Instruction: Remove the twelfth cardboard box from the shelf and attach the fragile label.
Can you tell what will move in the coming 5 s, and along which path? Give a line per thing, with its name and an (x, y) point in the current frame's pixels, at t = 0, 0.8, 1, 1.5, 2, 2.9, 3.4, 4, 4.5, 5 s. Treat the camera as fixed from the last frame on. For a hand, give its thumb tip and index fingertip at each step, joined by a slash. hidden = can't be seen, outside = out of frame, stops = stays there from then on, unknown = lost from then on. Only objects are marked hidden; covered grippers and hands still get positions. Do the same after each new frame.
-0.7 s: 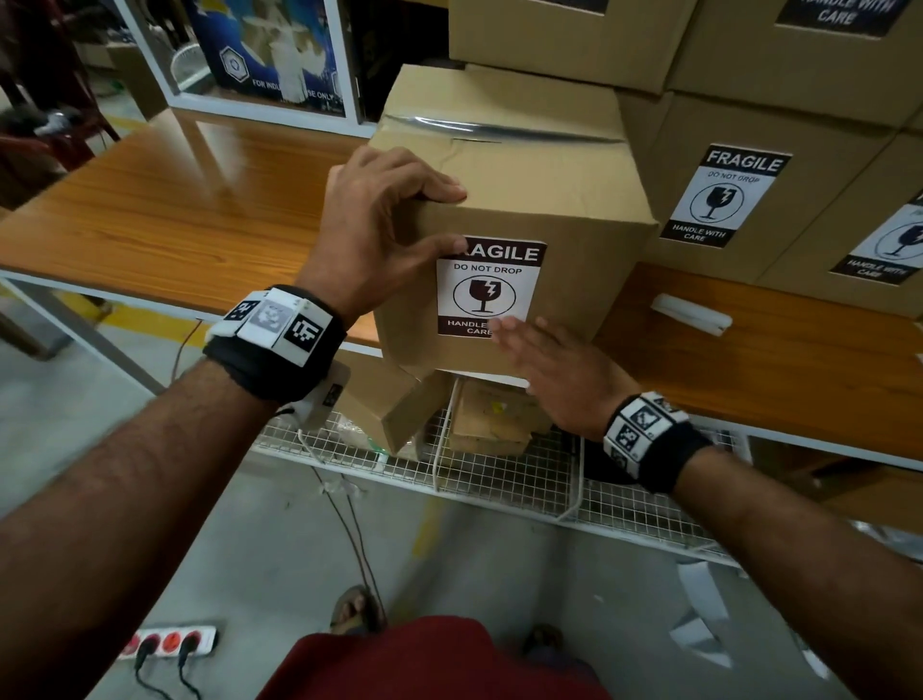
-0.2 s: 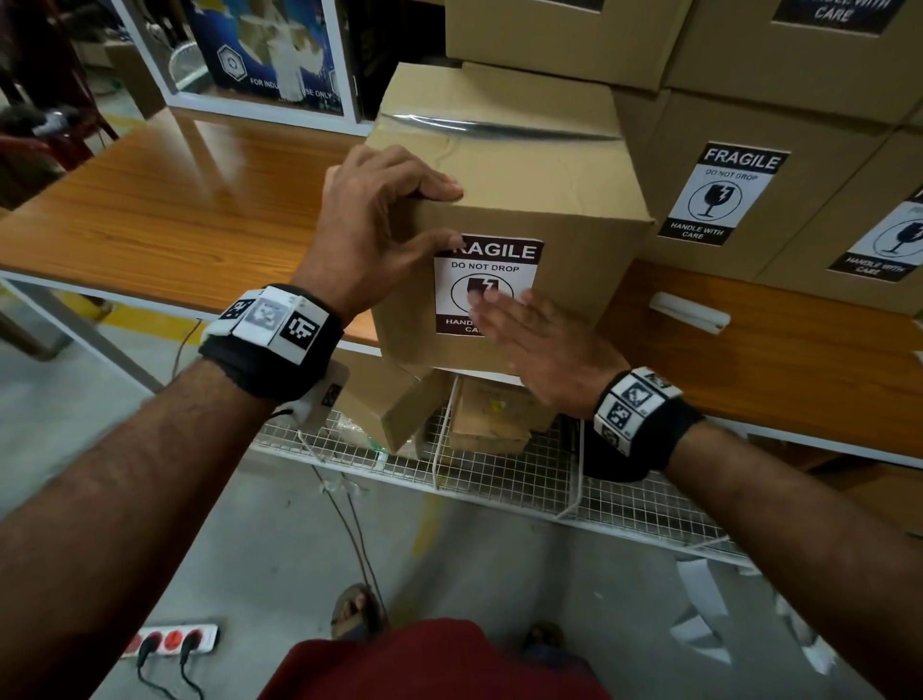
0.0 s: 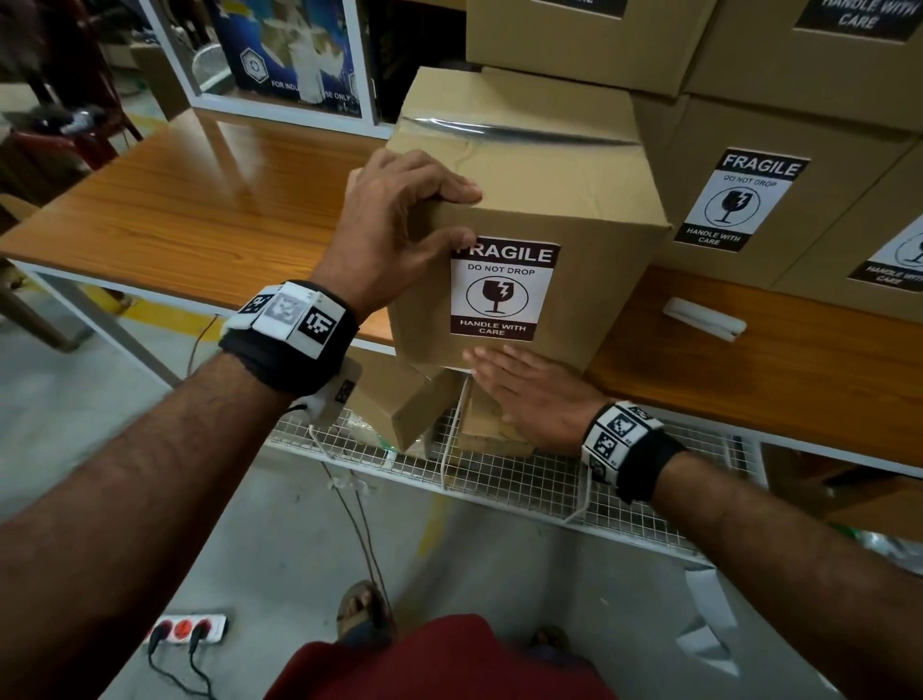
cardboard box with fragile label: (519, 231) (516, 225) (517, 220) (520, 212) (517, 211) (517, 203) (513, 203) (519, 204) (517, 202) (517, 213)
left hand: (469, 232)/(465, 193) (458, 211)/(470, 189) (466, 226)/(469, 190) (454, 247)/(469, 187) (446, 223)/(469, 187) (447, 194)/(471, 188) (400, 170)/(447, 184) (470, 243)/(450, 200) (456, 207)/(452, 199) (470, 306)/(450, 195)
right hand: (500, 408)/(471, 361) (494, 357)/(437, 313) (482, 397)/(439, 352) (473, 404)/(438, 346) (508, 402)/(472, 364) (480, 392)/(442, 343) (483, 306)/(445, 255) (564, 335)/(539, 266) (524, 377)/(484, 327) (558, 364)/(507, 317)

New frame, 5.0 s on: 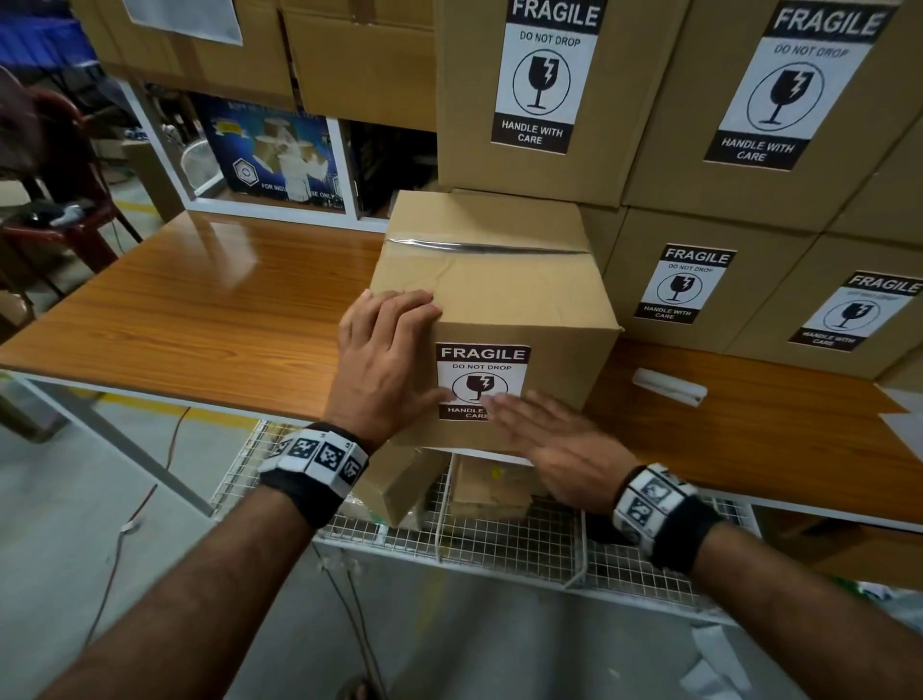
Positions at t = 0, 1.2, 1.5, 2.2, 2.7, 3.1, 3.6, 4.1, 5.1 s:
cardboard box with fragile label: (492, 323) (492, 329) (489, 327) (325, 242) outside outside outside outside outside
left hand: (456, 405)/(433, 313) (439, 359)/(417, 298) (435, 407)/(385, 329) (240, 335)/(39, 144) unknown
right hand: (540, 451)/(490, 409) (532, 461)/(523, 399) (539, 381)/(627, 288) (406, 292)/(505, 123) outside unknown

